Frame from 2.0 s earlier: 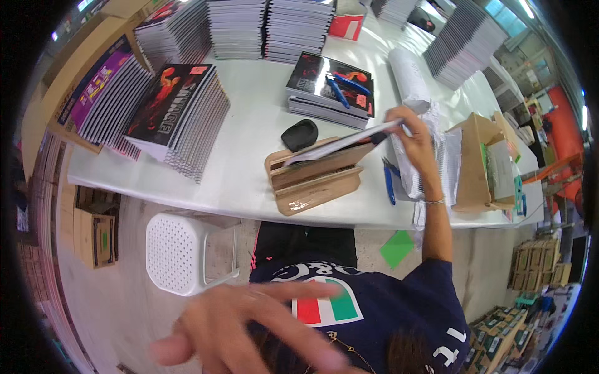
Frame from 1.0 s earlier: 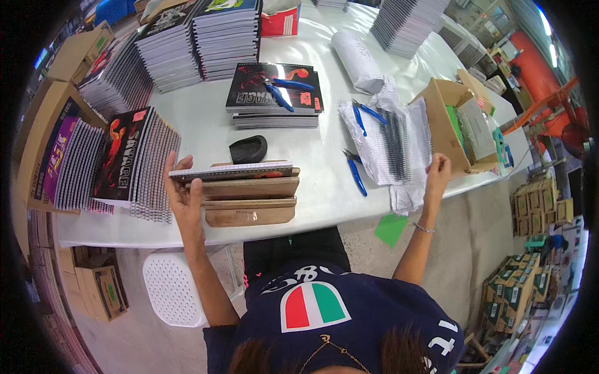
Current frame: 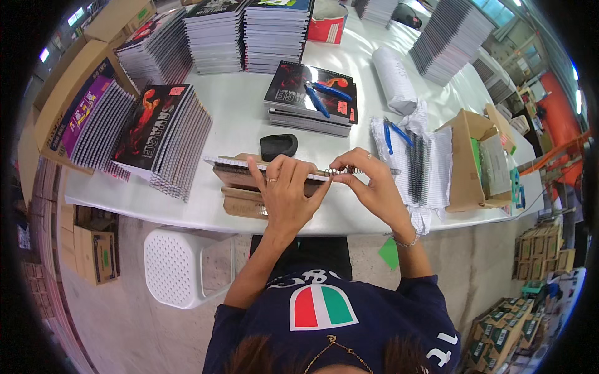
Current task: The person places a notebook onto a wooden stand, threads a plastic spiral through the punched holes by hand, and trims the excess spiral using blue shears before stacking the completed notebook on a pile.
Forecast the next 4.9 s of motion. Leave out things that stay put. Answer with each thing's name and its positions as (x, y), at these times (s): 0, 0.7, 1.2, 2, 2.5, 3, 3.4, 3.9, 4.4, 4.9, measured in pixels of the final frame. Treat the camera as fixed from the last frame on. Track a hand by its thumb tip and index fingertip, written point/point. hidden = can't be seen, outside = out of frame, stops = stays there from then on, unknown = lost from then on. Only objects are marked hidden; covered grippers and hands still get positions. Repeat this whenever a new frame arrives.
black spiral notebook with red figure: (267, 170) (264, 178) (262, 164) (251, 164) (267, 172) (264, 165) (269, 164) (263, 166) (264, 169) (259, 170)
black rubber pad: (278, 146) (278, 146) (278, 146) (283, 141) (357, 176) (334, 178) (323, 169) (306, 178) (301, 198) (284, 187)
black plastic spiral coil: (358, 171) (368, 168) (353, 175) (349, 185) (355, 186) (347, 199) (335, 196) (332, 201) (346, 213) (333, 201)
left hand: (325, 179)/(310, 173) (315, 191)/(311, 182) (323, 180)/(323, 164) (332, 184)/(329, 167) (312, 177)/(293, 165) (303, 177)/(291, 160) (286, 176)/(282, 158) (292, 182)/(279, 156) (295, 184)/(266, 152) (297, 185)/(251, 153)
right hand: (338, 178)/(337, 167) (340, 193)/(332, 184) (339, 177)/(338, 172) (288, 160)/(275, 143) (393, 186)/(338, 160) (349, 190)/(318, 156) (329, 190)/(303, 154) (333, 200)/(298, 163) (333, 235)/(290, 193) (308, 202)/(276, 167)

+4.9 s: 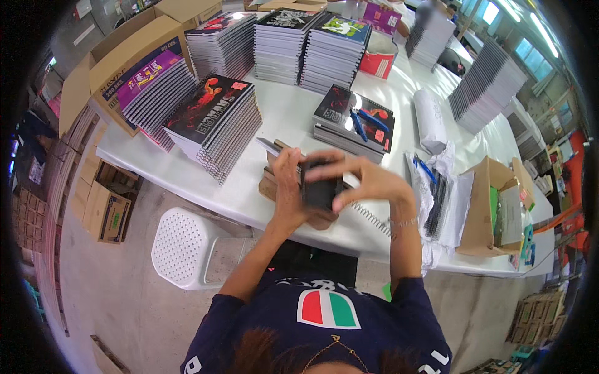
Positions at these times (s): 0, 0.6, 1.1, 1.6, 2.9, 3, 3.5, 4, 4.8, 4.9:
black spiral notebook with red figure: (299, 170) (305, 175) (309, 174) (313, 174) (318, 170) (315, 171) (323, 165) (331, 171) stops
wooden slotted stand: (299, 192) (299, 192) (299, 192) (299, 192) (299, 192) (299, 192) (314, 195) (321, 194) (327, 194) (327, 194)
black rubber pad: (321, 185) (314, 165) (311, 154) (317, 139) (306, 151) stops
blue-handled shears: hidden hidden hidden hidden hidden hidden hidden (396, 215) (283, 185) (285, 185)
black plastic spiral coil: (358, 209) (346, 189) (340, 183) (330, 176) (327, 169) (322, 168) (331, 160) (339, 166) stops
left hand: (328, 193)/(299, 152) (294, 166)/(272, 140) (293, 166)/(273, 143) (295, 164)/(275, 143) (283, 152)/(280, 131) (282, 150)/(278, 127) (289, 156)/(285, 146) (291, 165)/(290, 156) (286, 170)/(291, 157) (286, 171)/(291, 158)
right hand: (337, 204)/(316, 169) (326, 182)/(307, 154) (325, 177)/(305, 155) (312, 165)/(304, 147) (304, 136)/(300, 132) (298, 140)/(295, 135) (372, 186)/(381, 169) (396, 223)/(400, 207) (285, 194)/(294, 174) (284, 195)/(294, 178)

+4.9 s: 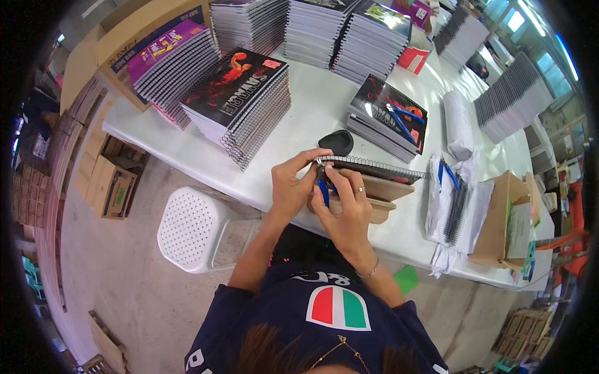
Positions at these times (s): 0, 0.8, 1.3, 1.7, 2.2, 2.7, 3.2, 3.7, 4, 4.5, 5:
black spiral notebook with red figure: (369, 170) (354, 137) (232, 68) (236, 86) stops
black spiral notebook with red figure: (388, 111) (388, 111) (388, 111) (388, 111) (388, 111) (388, 111) (396, 109) (399, 105) (413, 94) (472, 108) (471, 195)
blue-handled shears: (324, 184) (417, 195) (414, 199) stops
black plastic spiral coil: (374, 165) (367, 119) (252, 67) (259, 95) stops
left hand: (318, 164)/(325, 150) (298, 98)/(313, 84) (271, 14)/(286, 18) (237, 79)/(239, 62) (231, 78)/(238, 60) outside (302, 364)/outside unknown
right hand: (316, 191)/(329, 174) (414, 194)/(419, 183) (408, 193)/(410, 182) (433, 195)/(445, 185) (449, 187)/(459, 174) (407, 103)/(405, 99) (405, 103)/(408, 96) (404, 93)/(403, 81) (419, 82)/(417, 67) (461, 100)/(461, 83) (464, 180)/(464, 164)

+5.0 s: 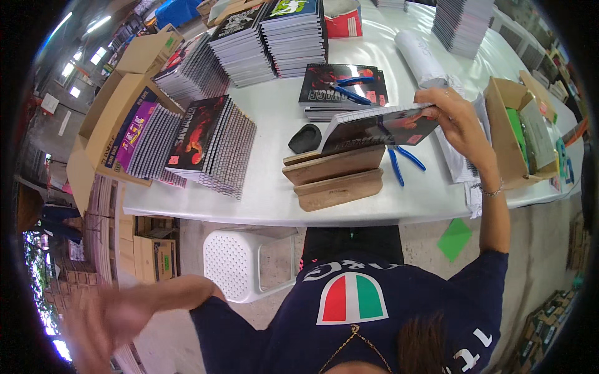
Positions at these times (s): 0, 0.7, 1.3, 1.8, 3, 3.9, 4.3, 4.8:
black spiral notebook with red figure: (379, 130) (303, 159) (300, 156) (301, 157) (298, 157) (295, 158) (289, 156) (288, 158)
wooden slotted stand: (336, 178) (321, 181) (312, 179) (305, 185) stops
black rubber pad: (304, 138) (304, 138) (304, 138) (304, 138) (304, 138) (304, 138) (301, 139) (326, 131)
black plastic spiral coil: hidden hidden (476, 154) (495, 141) (380, 160) (372, 167) (381, 170) (386, 179)
left hand: (137, 311)/(109, 252) (284, 174)/(263, 145) (240, 150)/(256, 141) (251, 153)/(241, 136) (358, 166)/(348, 157) (355, 171)/(354, 157) (359, 172)/(353, 161) (360, 174)/(354, 161)
right hand: (427, 112)/(418, 97) (454, 127)/(456, 117) (476, 162)/(481, 162) (496, 138)/(498, 134) (370, 163)/(368, 154) (369, 166)/(367, 165) (309, 148)/(294, 133) (335, 143)/(318, 118)

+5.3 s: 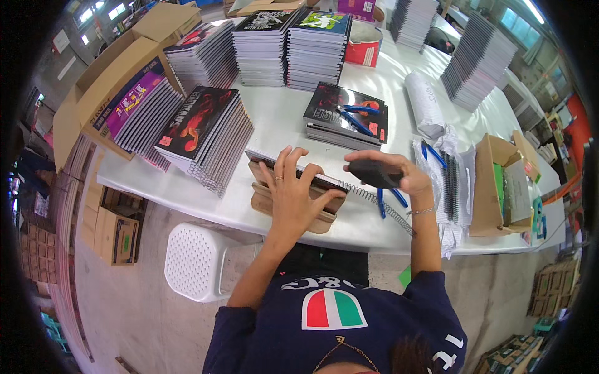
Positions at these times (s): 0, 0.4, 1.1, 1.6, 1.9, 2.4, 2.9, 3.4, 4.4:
black spiral notebook with red figure: (295, 173) (293, 174) (291, 176) (294, 182) (292, 181) (292, 180) (287, 183) (301, 184) (304, 186)
black rubber pad: (374, 173) (363, 193) (350, 183) (339, 184) (334, 194) (318, 174) (308, 193) (299, 149) (299, 149)
black plastic spiral coil: (376, 199) (361, 207) (366, 209) (356, 211) (358, 216) (344, 201) (343, 198) (325, 181) (313, 180)
left hand: (338, 193)/(320, 174) (329, 195)/(316, 178) (328, 196)/(317, 178) (326, 202)/(308, 168) (326, 198)/(298, 162) (320, 197)/(286, 165) (280, 182)/(263, 163) (291, 179)/(261, 159) (287, 179)/(267, 159)
right hand: (403, 189)/(357, 157) (372, 207)/(344, 177) (377, 215)/(340, 185) (367, 211)/(336, 189) (346, 206)/(329, 189) (342, 206)/(325, 195) (325, 208)/(316, 195) (315, 166)/(315, 163) (311, 170)/(311, 164)

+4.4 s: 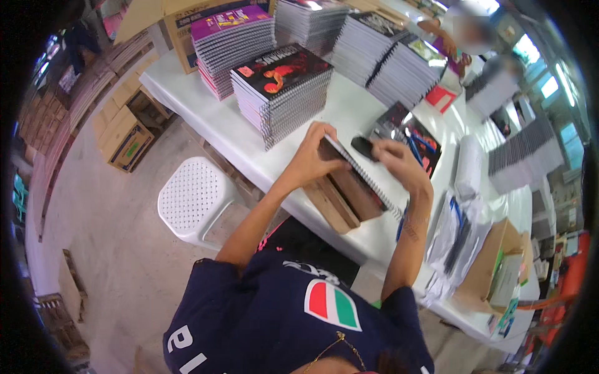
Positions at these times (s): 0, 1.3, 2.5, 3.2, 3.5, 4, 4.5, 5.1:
black spiral notebook with red figure: (354, 178) (357, 169) (363, 169) (379, 171) (381, 173) (382, 173) (375, 155) (281, 67)
wooden slotted stand: (341, 198) (341, 198) (346, 189) (371, 191) (374, 187) stops
blue-handled shears: (401, 228) (401, 228) (401, 228) (413, 215) (349, 188) (342, 201) (417, 228) (413, 232)
black plastic spiral coil: (365, 177) (360, 166) (370, 162) (388, 171) (390, 171) (391, 171) (381, 140) (299, 84)
left hand: (341, 165)/(335, 137) (333, 146)/(334, 123) (338, 144)/(335, 135) (348, 163)/(349, 156) (343, 166)/(350, 156) (340, 165)/(347, 155) (327, 129)/(329, 118) (237, 51)/(235, 52)
right hand: (372, 166)/(371, 162) (366, 161)/(365, 156) (384, 179)/(390, 164) (402, 210)/(419, 203) (342, 195)/(368, 178) (344, 192)/(328, 198) (410, 224)/(426, 222) (424, 207)/(432, 201)

